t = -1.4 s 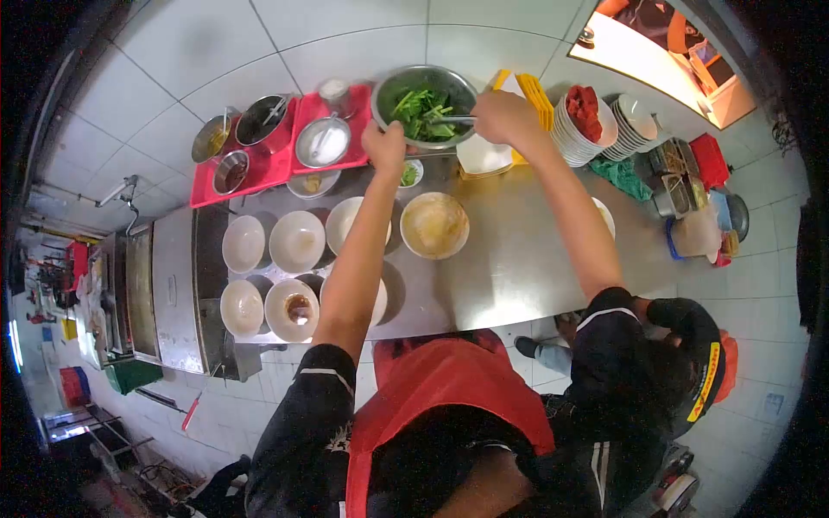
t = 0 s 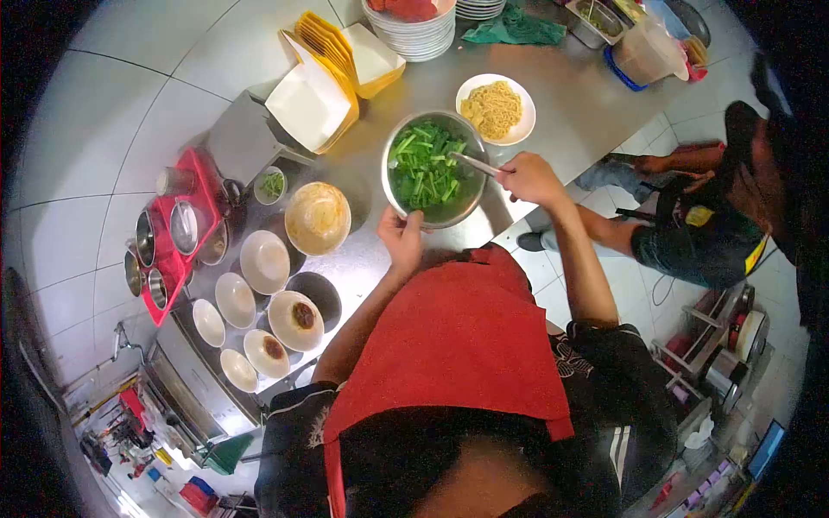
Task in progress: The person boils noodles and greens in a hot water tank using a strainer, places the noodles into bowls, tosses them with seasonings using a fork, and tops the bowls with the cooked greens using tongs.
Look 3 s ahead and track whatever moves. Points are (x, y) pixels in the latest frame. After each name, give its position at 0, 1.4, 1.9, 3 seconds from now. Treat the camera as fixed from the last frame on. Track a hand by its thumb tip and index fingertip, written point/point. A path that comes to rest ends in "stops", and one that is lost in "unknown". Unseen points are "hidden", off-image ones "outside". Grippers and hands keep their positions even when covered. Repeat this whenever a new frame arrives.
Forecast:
metal tongs: (478, 164) (491, 97) (464, 148) (514, 96)
left hand: (417, 210)/(415, 202) (412, 194)/(408, 182) stops
right hand: (501, 178)/(505, 185) (519, 100)/(523, 103) (486, 159)/(485, 149) (544, 117)/(541, 117)

